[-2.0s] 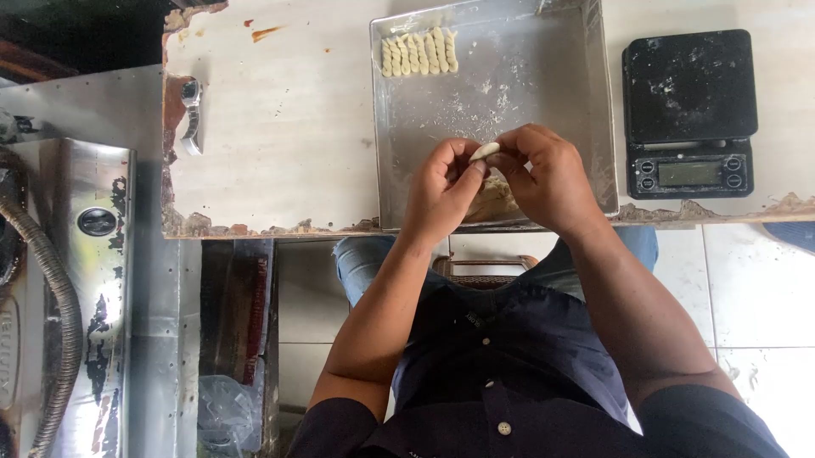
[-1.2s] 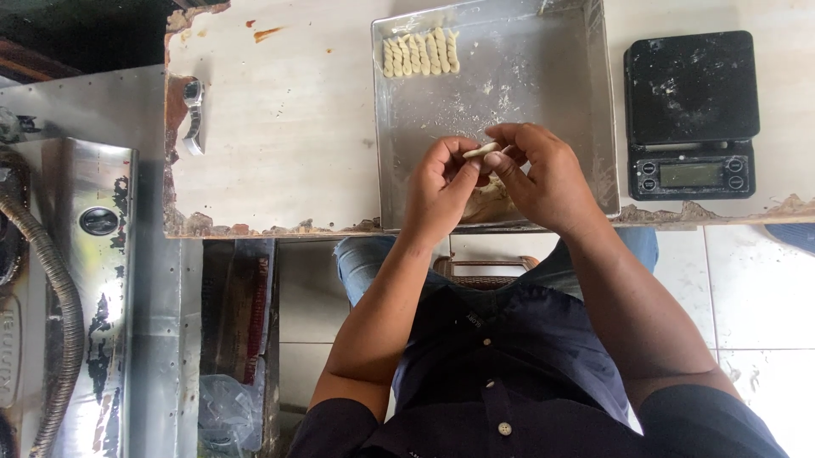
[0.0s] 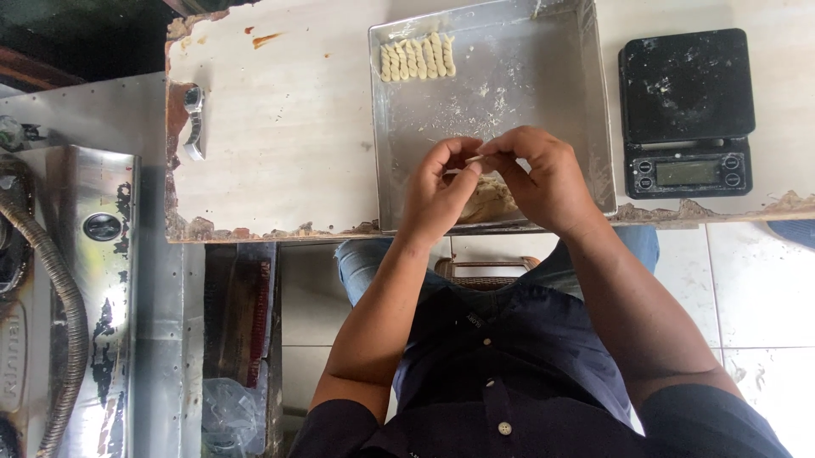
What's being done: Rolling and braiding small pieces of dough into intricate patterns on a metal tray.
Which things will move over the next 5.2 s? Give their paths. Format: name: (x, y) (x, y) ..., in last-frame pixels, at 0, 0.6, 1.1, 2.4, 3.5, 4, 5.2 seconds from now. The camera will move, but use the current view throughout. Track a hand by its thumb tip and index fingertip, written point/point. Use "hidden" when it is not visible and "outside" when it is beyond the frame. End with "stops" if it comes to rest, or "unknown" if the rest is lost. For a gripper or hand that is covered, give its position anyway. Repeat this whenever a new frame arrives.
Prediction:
right hand: (487, 154)/(485, 151) (505, 140)/(510, 99) (485, 164)/(489, 148) (487, 153)/(490, 150) stops

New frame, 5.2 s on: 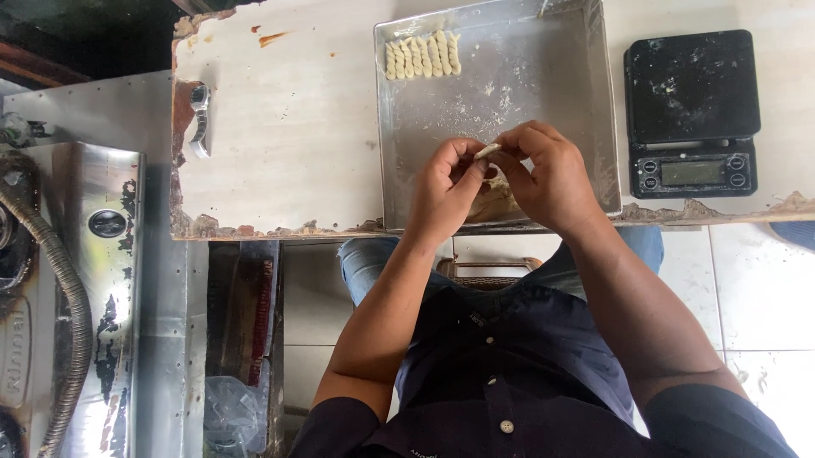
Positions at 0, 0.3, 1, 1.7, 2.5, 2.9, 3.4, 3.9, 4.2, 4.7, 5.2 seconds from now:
right hand: (494, 152)/(499, 146) (494, 147)/(495, 143) (499, 154)/(501, 150) (492, 162)/(504, 116) (491, 162)/(493, 151) (502, 156)/(502, 143) (495, 162)/(488, 154) (492, 160)/(492, 145) (497, 147)/(497, 144) (493, 152)/(493, 136) (485, 156)/(492, 147)

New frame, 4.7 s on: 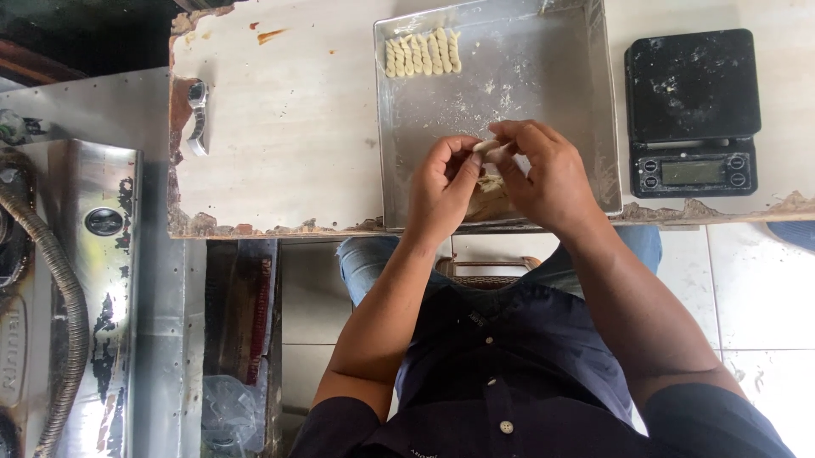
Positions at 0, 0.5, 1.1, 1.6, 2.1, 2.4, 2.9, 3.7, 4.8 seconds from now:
right hand: (494, 150)/(493, 134) (485, 154)/(492, 145) (497, 154)/(499, 149) (494, 154)/(497, 148) (496, 157)/(494, 149) (495, 160)/(504, 130) (496, 157)/(493, 147) (500, 148)/(500, 123) (488, 164)/(488, 155)

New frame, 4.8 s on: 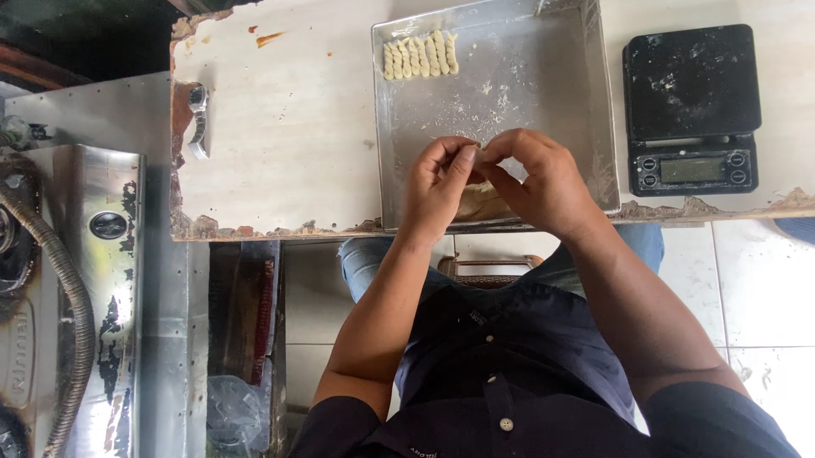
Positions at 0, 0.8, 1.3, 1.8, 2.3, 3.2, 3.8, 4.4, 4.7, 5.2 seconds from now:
left hand: (475, 149)/(481, 144) (484, 157)/(486, 147) (477, 154)/(479, 148) (476, 156)/(478, 148) (473, 155)/(476, 148) (480, 160)/(480, 152) (483, 167)/(482, 153) (486, 160)/(485, 154) (473, 153)/(474, 148) (477, 157)/(481, 144)
right hand: (484, 165)/(483, 157) (493, 154)/(493, 151) (488, 155)/(488, 150) (489, 147)/(489, 143) (488, 157)/(491, 145) (492, 156)/(491, 131) (492, 152)/(492, 147) (498, 156)/(508, 127) (493, 149)/(495, 112) (490, 158)/(494, 153)

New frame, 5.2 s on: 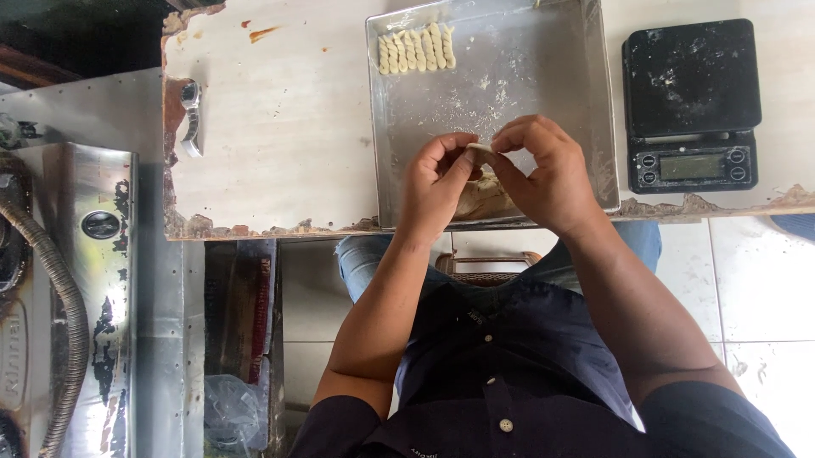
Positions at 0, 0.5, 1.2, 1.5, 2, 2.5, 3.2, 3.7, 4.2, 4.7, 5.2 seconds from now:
right hand: (489, 155)/(494, 150) (485, 160)/(485, 147) (476, 167)/(491, 150) (492, 155)/(491, 153) (496, 151)/(494, 147) (490, 153)/(490, 147) (494, 150)/(496, 144) (494, 154)/(493, 149) (491, 157)/(505, 125) (491, 160)/(501, 124) (491, 157)/(499, 118)

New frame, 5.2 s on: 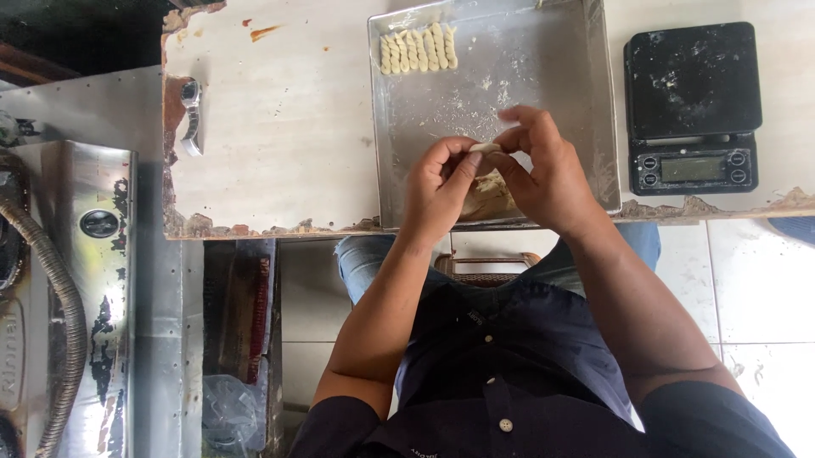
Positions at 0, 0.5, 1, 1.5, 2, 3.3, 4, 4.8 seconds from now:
left hand: (479, 151)/(482, 145) (479, 158)/(482, 138) (473, 153)/(477, 139) (476, 151)/(482, 139) (491, 164)/(483, 128) (478, 161)/(477, 151) (480, 158)/(481, 148) (482, 158)/(485, 148)
right hand: (495, 157)/(503, 118) (496, 150)/(495, 139) (496, 160)/(495, 151) (493, 158)/(493, 152) (493, 156)/(493, 146) (495, 152)/(499, 148) (493, 149)/(496, 141) (499, 142)/(492, 152)

